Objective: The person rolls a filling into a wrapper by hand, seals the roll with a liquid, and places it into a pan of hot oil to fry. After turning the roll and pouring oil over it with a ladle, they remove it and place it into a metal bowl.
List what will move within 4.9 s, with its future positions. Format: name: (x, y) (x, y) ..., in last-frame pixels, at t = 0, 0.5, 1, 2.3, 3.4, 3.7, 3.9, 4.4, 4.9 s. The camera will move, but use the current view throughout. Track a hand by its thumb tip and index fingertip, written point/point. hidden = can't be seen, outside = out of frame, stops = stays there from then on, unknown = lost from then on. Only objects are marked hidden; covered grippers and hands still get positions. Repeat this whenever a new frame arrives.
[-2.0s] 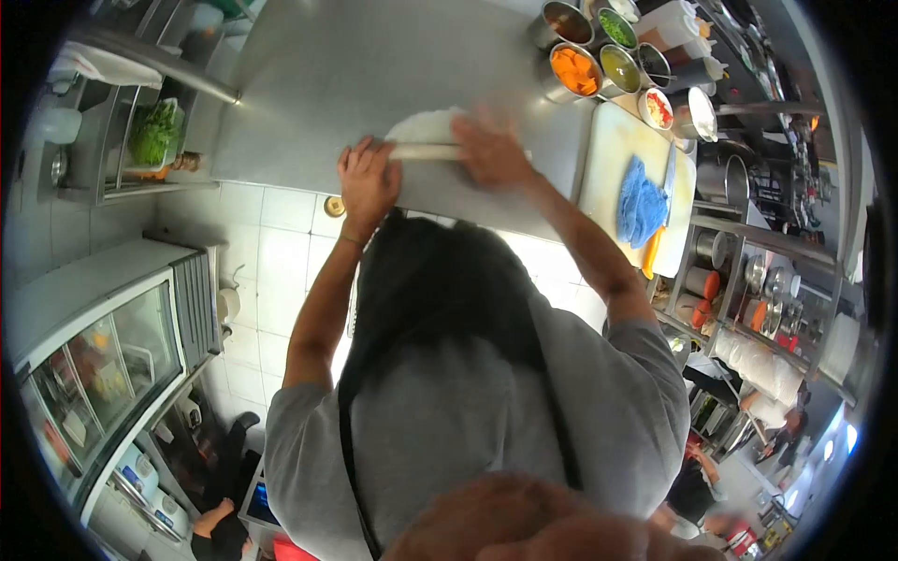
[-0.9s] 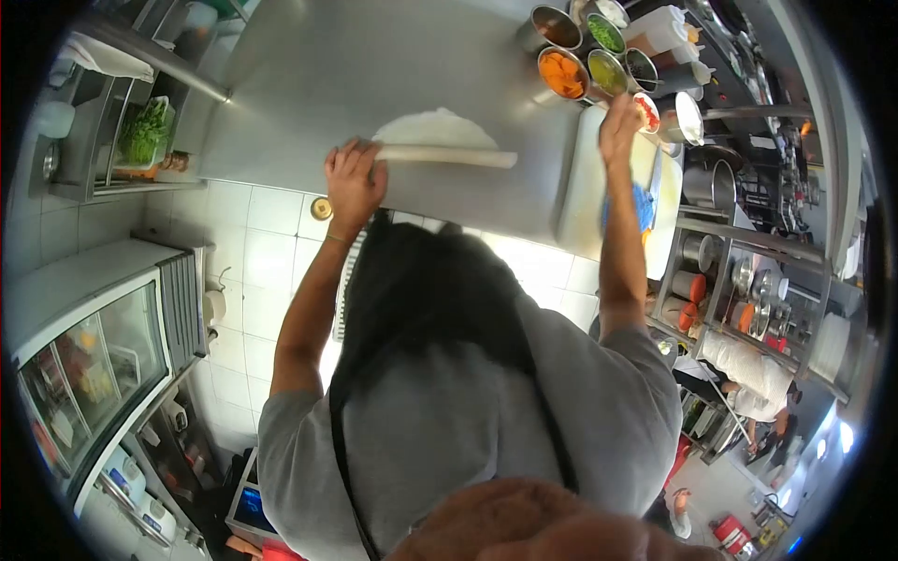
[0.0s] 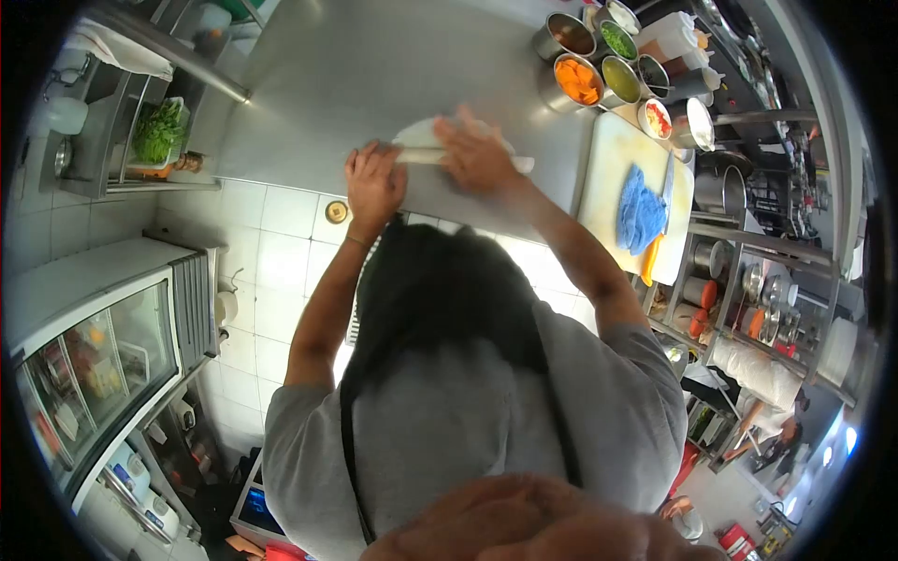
white spring roll: (441, 153) (460, 151) (458, 155) (463, 155) (456, 142) (460, 143) (453, 142) (451, 131) (458, 131)
left hand: (402, 166)/(399, 148) (401, 167)/(399, 148) (402, 167)/(399, 146) (427, 175)/(427, 155) (414, 153)/(425, 144) (338, 156)/(343, 146) (422, 152)/(424, 140) (410, 114)/(403, 113) (305, 141)/(308, 127)
right hand: (442, 160)/(441, 131) (406, 156)/(402, 133) (612, 68)/(621, 80) (501, 178)/(504, 159) (487, 171)/(476, 149) (548, 174)/(548, 154) (481, 158)/(479, 145) (465, 148)/(465, 128) (574, 165)/(576, 144)

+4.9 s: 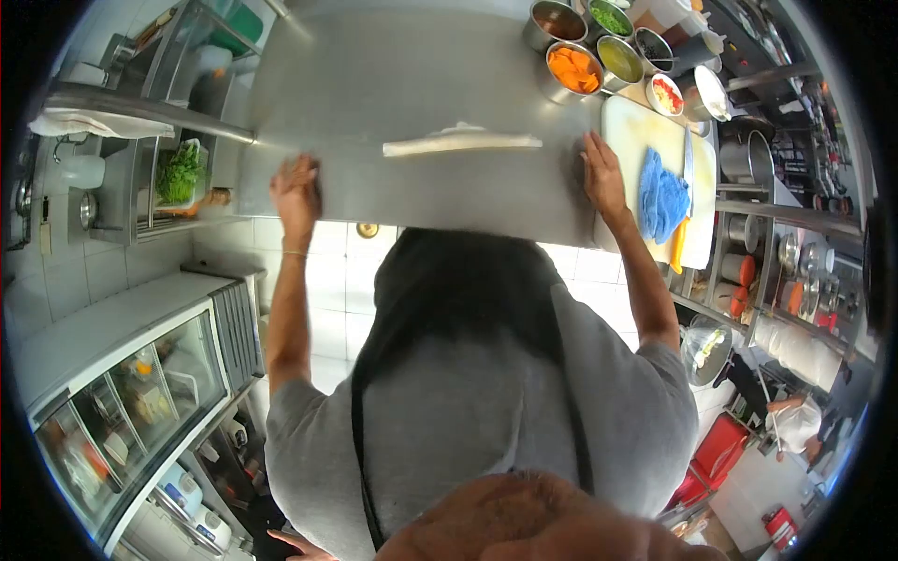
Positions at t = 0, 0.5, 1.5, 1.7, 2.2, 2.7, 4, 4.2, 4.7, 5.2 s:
white spring roll: (462, 140) (458, 130) (454, 130) (457, 129) (459, 118) (445, 117) (479, 121) (458, 170) (453, 132) (491, 79)
left hand: (314, 174)/(315, 159) (423, 136)/(422, 130) (410, 141)/(409, 131) (339, 154)/(334, 146) (439, 124)/(438, 110) (375, 128)/(378, 116) (474, 137)/(467, 122) (479, 127)/(504, 158) (433, 97)/(474, 105) (530, 86)/(513, 72)
right hand: (585, 158)/(583, 136) (494, 137)/(482, 126) (500, 140)/(490, 125) (546, 138)/(543, 121) (474, 118)/(467, 106) (504, 127)/(501, 102) (493, 128)/(494, 115) (497, 150)/(496, 135) (462, 207)/(453, 165) (468, 161)/(480, 142)

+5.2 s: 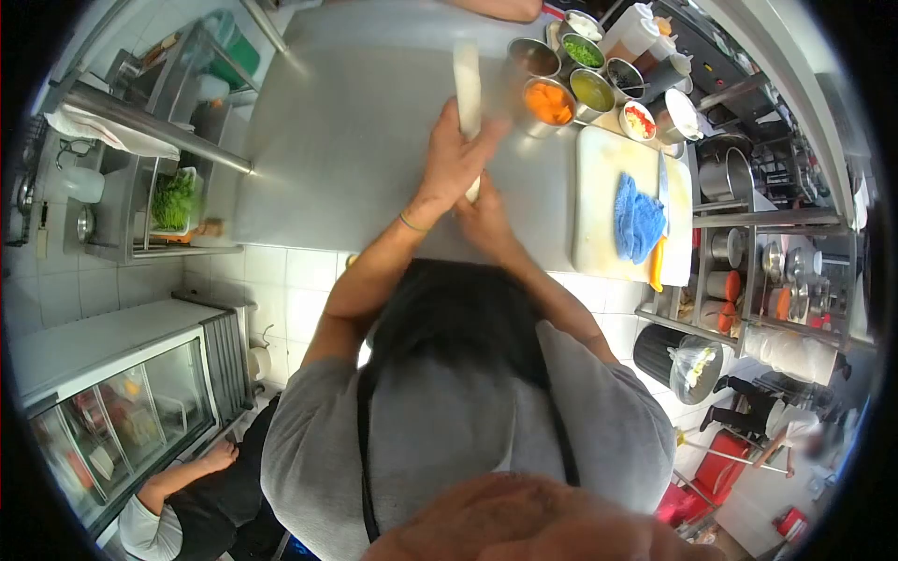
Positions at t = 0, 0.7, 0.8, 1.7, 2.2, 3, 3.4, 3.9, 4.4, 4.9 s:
white spring roll: (469, 115) (479, 178) (483, 179) (480, 166) (484, 171) (495, 177) (496, 174) (497, 176) (498, 151) (467, 155)
left hand: (501, 119)/(486, 108) (508, 174)/(487, 181) (512, 181)/(493, 184) (512, 170)/(496, 177) (516, 184)/(499, 185) (522, 186)/(509, 184) (525, 178)/(507, 178) (529, 180)/(515, 185) (538, 149)/(520, 159) (382, 116)/(419, 103)
right hand: (449, 192)/(460, 175) (520, 209)/(539, 169) (511, 208)/(520, 182) (492, 202)/(497, 171) (497, 210)/(500, 177) (503, 197)/(515, 175) (507, 202)/(511, 172) (511, 201)/(517, 174) (520, 193)/(538, 140) (522, 188)/(518, 160)

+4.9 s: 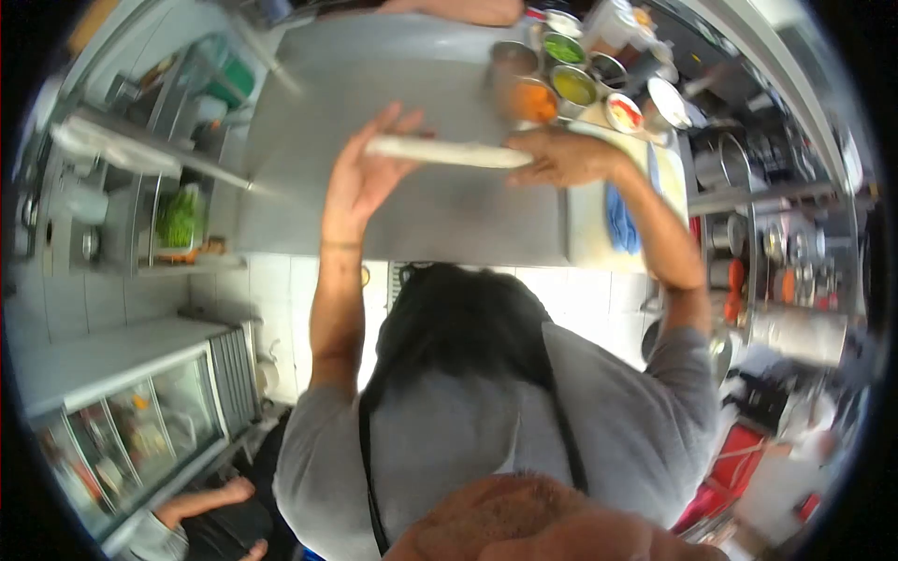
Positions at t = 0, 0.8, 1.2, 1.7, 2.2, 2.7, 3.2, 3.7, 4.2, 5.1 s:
white spring roll: (449, 153) (476, 187) (478, 197) (471, 199) (466, 186) (482, 192) (479, 200) (479, 185) (485, 192) (475, 174)
left hand: (365, 121)/(400, 107) (507, 207)/(488, 204) (509, 218)/(486, 203) (500, 208)/(485, 197) (494, 191)/(485, 193) (519, 207)/(495, 204) (518, 206)/(500, 205) (506, 189)/(490, 194) (509, 185)/(495, 181) (503, 176)/(488, 182)
right hand: (503, 180)/(499, 155) (531, 199)/(535, 144) (499, 222)/(505, 192) (495, 212)/(488, 200) (482, 215)/(475, 187) (484, 223)/(489, 190) (486, 229)/(491, 194) (494, 208)/(499, 185) (504, 192)/(498, 187) (490, 212)/(496, 173)

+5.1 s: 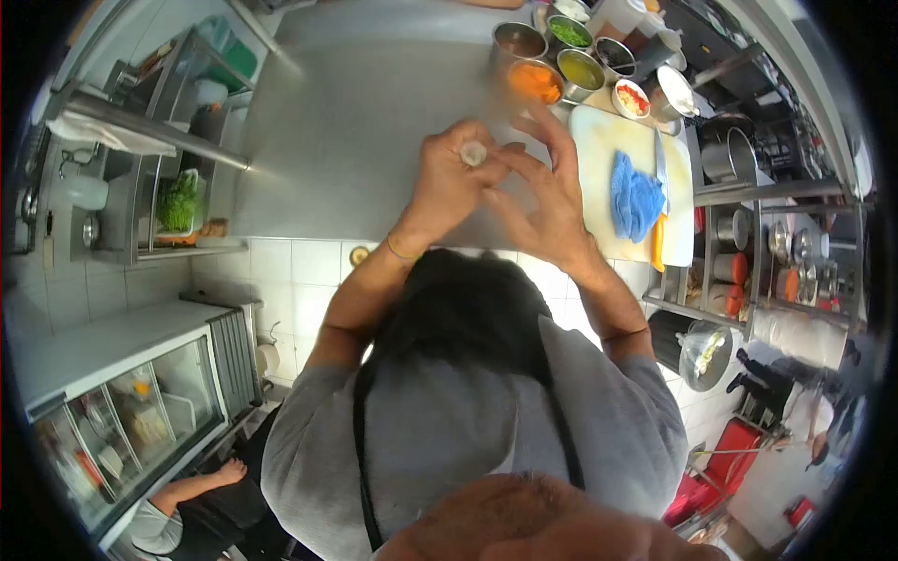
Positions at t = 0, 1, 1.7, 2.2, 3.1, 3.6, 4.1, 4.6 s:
white spring roll: (473, 154) (289, 213) (178, 407) (269, 479) outside outside (408, 558) outside
left hand: (503, 157)/(487, 163) (283, 103)/(297, 108) (157, 431)/(151, 407) (234, 489)/(254, 494) outside outside outside outside
right hand: (487, 193)/(494, 153) (364, 231)/(355, 184) (227, 398)/(225, 391) (335, 461)/(320, 455) (372, 541)/(357, 537) (400, 558)/(393, 555) (415, 544)/(412, 537) (429, 455)/(423, 451)

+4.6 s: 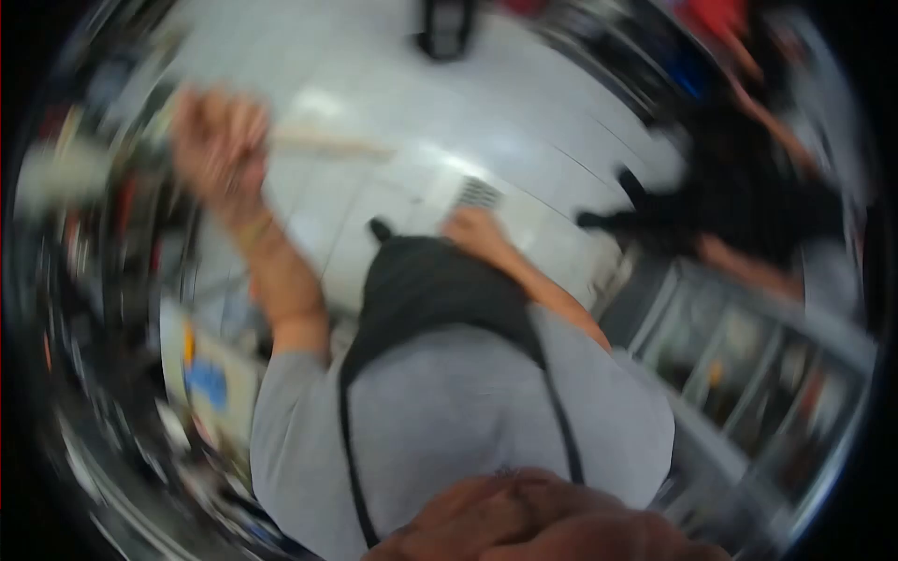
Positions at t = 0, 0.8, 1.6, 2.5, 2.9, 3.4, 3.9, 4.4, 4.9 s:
white spring roll: (312, 144) (193, 282) (134, 273) (99, 293) (83, 324) (84, 379) (98, 402) (107, 420) (121, 449)
left hand: (191, 98)/(198, 133) (189, 265)/(195, 280) (124, 272)/(133, 271) (83, 296)/(89, 296) (74, 320)/(76, 322) (79, 394)/(78, 388) (98, 414)/(97, 405) (105, 431)/(106, 423) (122, 460)/(120, 453)
right hand: (446, 229)/(453, 230) (337, 142)/(344, 143) (165, 217)/(166, 218) (114, 294)/(115, 299) (89, 322)/(91, 321) (90, 367)/(92, 369) (93, 396)/(100, 404) (105, 417)/(113, 420) (121, 445)/(126, 446)

